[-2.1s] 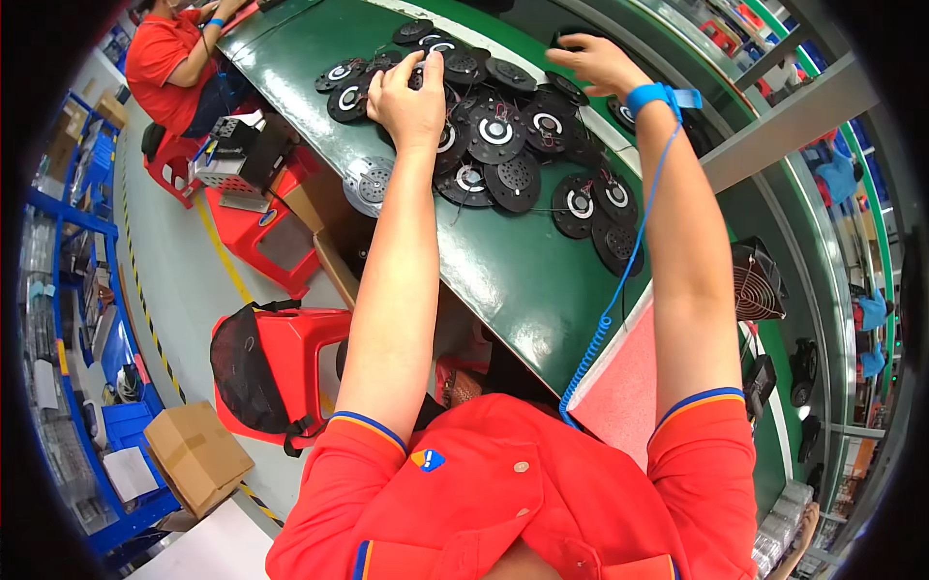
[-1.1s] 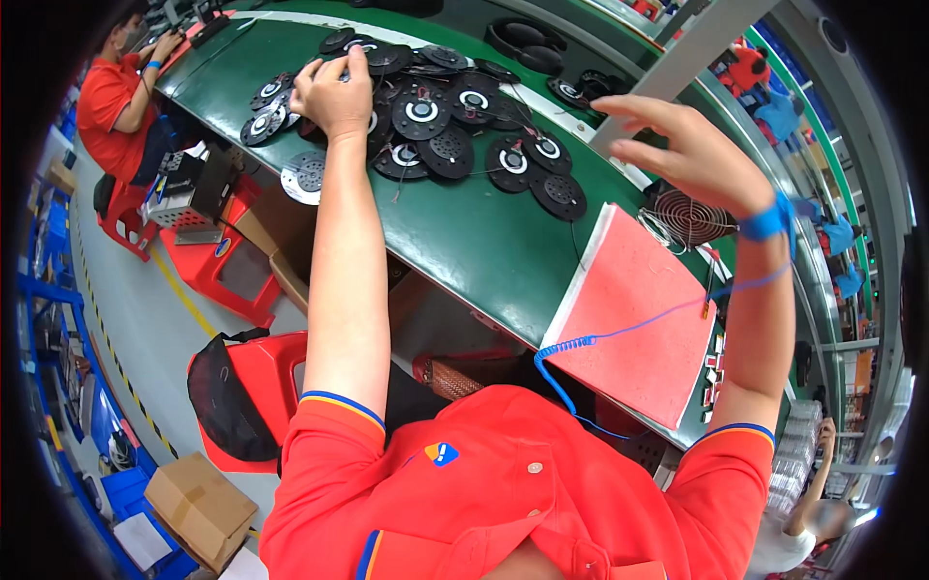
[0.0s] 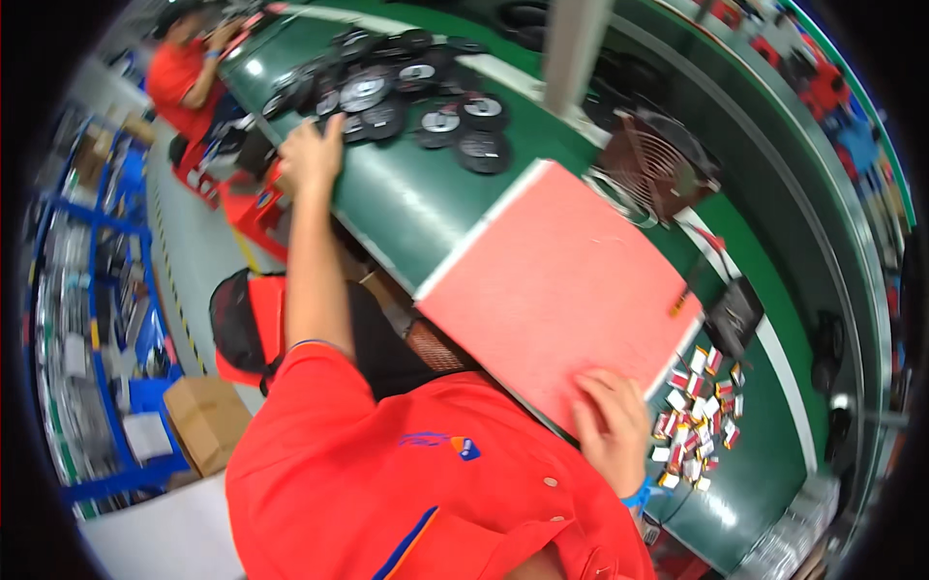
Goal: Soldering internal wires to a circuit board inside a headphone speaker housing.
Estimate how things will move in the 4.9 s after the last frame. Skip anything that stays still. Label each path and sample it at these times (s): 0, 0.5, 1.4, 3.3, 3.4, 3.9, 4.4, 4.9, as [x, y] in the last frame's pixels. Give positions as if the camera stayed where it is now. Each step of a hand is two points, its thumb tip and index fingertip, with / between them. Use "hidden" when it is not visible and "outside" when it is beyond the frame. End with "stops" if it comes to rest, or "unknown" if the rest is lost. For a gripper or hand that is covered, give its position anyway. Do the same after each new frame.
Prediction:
black headphones with open earcup: [525, 23] [525, 23] [544, 39] [546, 307] stops
soldering iron: hidden hidden hidden [657, 335] [649, 323] [725, 355] [710, 340] [710, 322]
left hand: [342, 116]/[305, 124] [340, 118]/[306, 112] [517, 52]/[534, 43] [485, 199]/[500, 190] [486, 203]/[497, 194] [703, 102]/[721, 97] [694, 232]/[694, 194] [702, 222]/[720, 190]
right hand: [582, 406]/[586, 383] [569, 400]/[572, 386] [594, 407]/[598, 397] [623, 360]/[631, 347] [615, 341]/[623, 329] [699, 333]/[711, 328] [680, 342]/[704, 336] [674, 334]/[699, 326]

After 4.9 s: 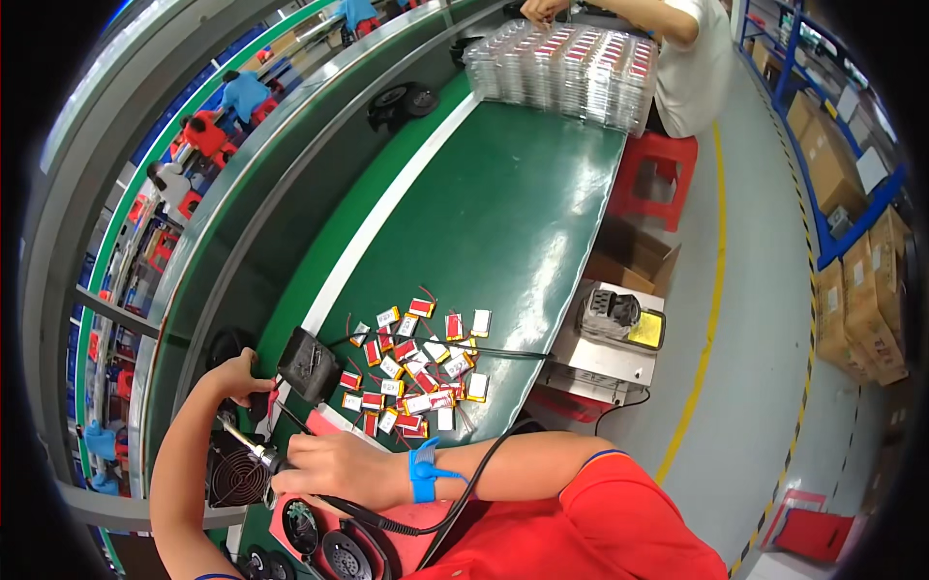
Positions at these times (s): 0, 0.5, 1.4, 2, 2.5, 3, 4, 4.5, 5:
round black speaker plate: hidden hidden [273, 552] outside outside [325, 575] [302, 567] [308, 567] [313, 567]
soldering iron: [283, 468] [293, 461] [291, 472] [301, 526] [298, 528] [288, 488] [294, 503] [283, 492] [291, 493]
left hand: [275, 391]/[252, 366] [263, 412]/[253, 367] [260, 547]/[257, 545] outside/[306, 577] [316, 569]/[281, 549] [310, 529]/[312, 525] [298, 532]/[300, 529] [303, 531]/[307, 527] [304, 530]/[307, 525]
right hand: [305, 494]/[285, 485] [314, 478]/[294, 478] [316, 498]/[277, 482] [327, 532]/[307, 545] [315, 529]/[299, 546] [312, 506]/[289, 511] [321, 525]/[291, 519] [309, 521]/[281, 505] [315, 519]/[285, 507]

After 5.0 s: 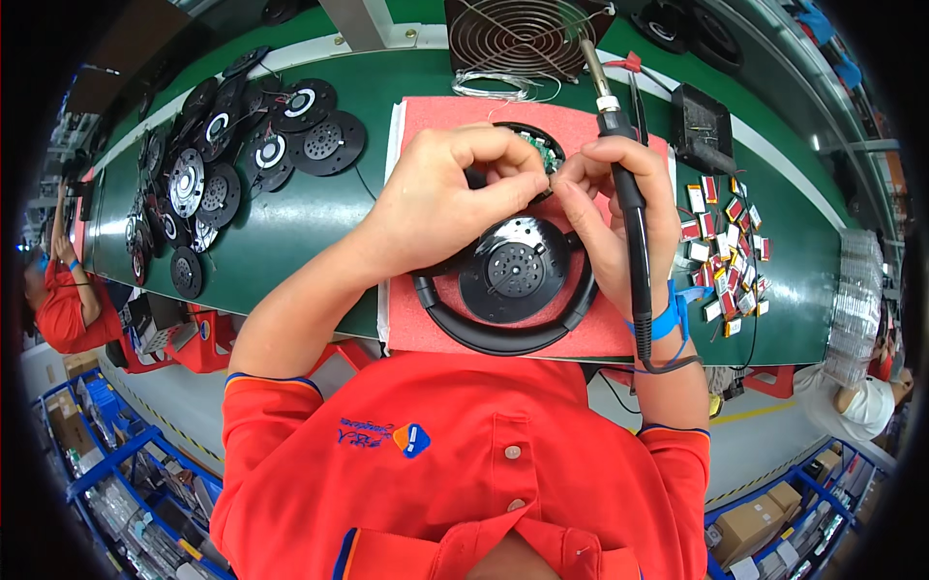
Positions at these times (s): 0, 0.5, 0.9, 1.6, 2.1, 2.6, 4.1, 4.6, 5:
round black speaker plate: [462, 220] [426, 233] stops
soldering iron: [621, 159] [690, 171] [653, 243] [633, 231] [629, 231] [631, 233] [629, 237] [631, 238] [648, 239]
left hand: [538, 183]/[538, 180] [521, 149]/[518, 142] [516, 154]/[517, 149] [520, 160]/[517, 156] stops
right hand: [560, 193]/[587, 149] [674, 187]/[662, 147] [637, 218]/[625, 213] [626, 203]/[611, 208] [622, 203]/[607, 207] [620, 206]/[607, 210] [618, 208]/[604, 215] [622, 208]/[608, 215] [644, 207]/[621, 212]

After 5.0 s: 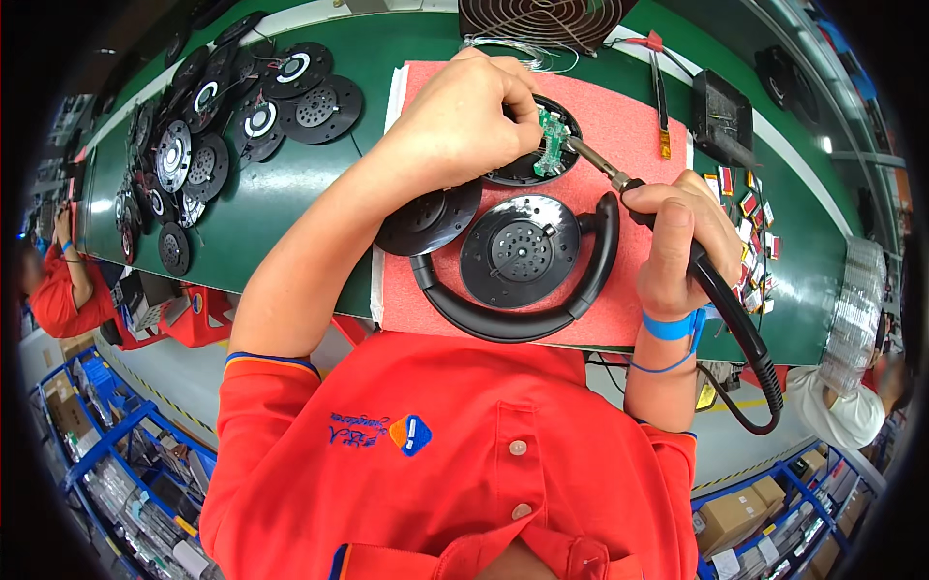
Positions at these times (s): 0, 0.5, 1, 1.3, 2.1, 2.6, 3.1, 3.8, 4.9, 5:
round black speaker plate: [427, 212] [427, 212] [427, 212] [418, 203] [417, 191] [417, 195] [416, 194] [420, 195] [433, 221] [426, 214]
soldering iron: [668, 229] [675, 228] [710, 193] [667, 110] [657, 195] [648, 187] [646, 186] [639, 187] [679, 185] [682, 191]
metal tweezers with yellow end: [660, 107] [660, 107] [660, 107] [652, 89] [605, 161] [594, 160] [592, 160] [589, 164] [698, 123] [687, 135]
left hand: [525, 126]/[523, 119] [534, 126]/[527, 118] [546, 123]/[536, 123] [542, 123]/[535, 125] [549, 127]/[545, 129] [558, 128]/[545, 130] [555, 128]/[542, 129] [547, 141]/[549, 130] [535, 144]/[538, 134] [537, 137]/[537, 127]
right hand: [667, 196]/[640, 197] [676, 196]/[647, 196] [710, 177]/[695, 143] [651, 96]/[665, 86] [624, 188]/[633, 172] [617, 177]/[620, 165] [617, 175]/[619, 165] [618, 179]/[615, 171] [671, 165]/[681, 153] [682, 176]/[688, 160]

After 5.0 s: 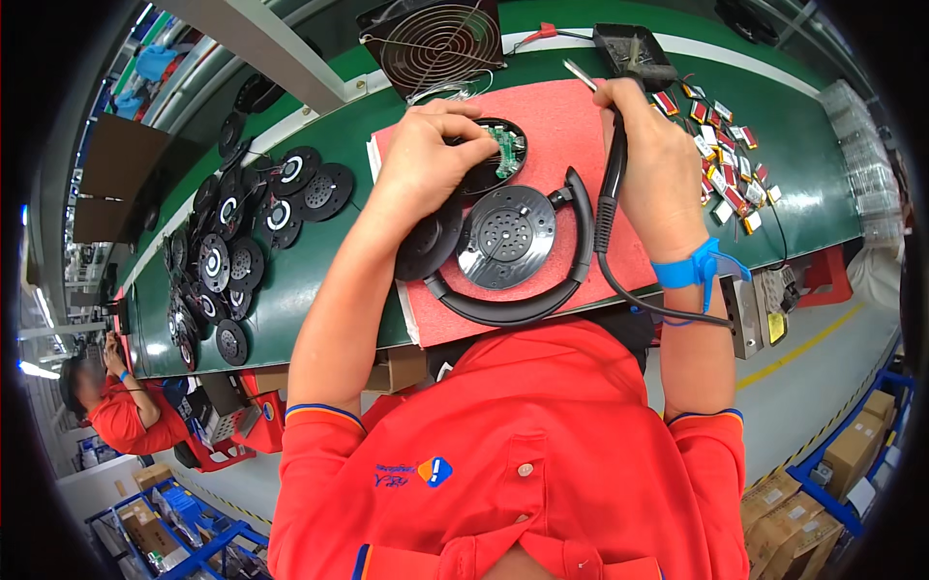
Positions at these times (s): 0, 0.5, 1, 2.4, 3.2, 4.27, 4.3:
soldering iron: [620, 128] [542, 127] [548, 118] [620, 160] [614, 162] [598, 177] [599, 174]
metal tweezers with yellow end: [585, 78] [557, 127] stops
right hand: [613, 117]/[607, 101] [521, 147]/[518, 118] [521, 141]/[517, 114] [607, 141]/[597, 155] [589, 141]/[587, 152] [565, 162]/[566, 166] [567, 160]/[569, 165]

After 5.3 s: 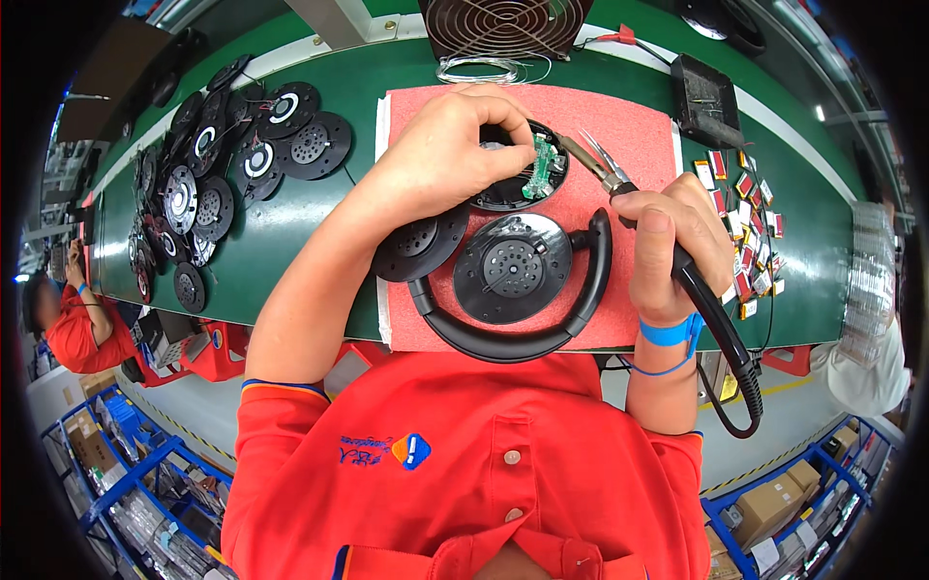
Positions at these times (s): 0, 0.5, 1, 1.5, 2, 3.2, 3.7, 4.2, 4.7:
soldering iron: [656, 232] [655, 227] [654, 225] [653, 247] [635, 184] [644, 187] [648, 251] [638, 247] [650, 254]
right hand: [649, 204]/[630, 203] [635, 202]/[627, 195] [646, 204]/[630, 197] [631, 208]/[626, 216] [593, 187]/[599, 166] [605, 209]/[608, 170] [639, 232]/[617, 222] [613, 223]/[600, 219] [662, 251]/[617, 224]

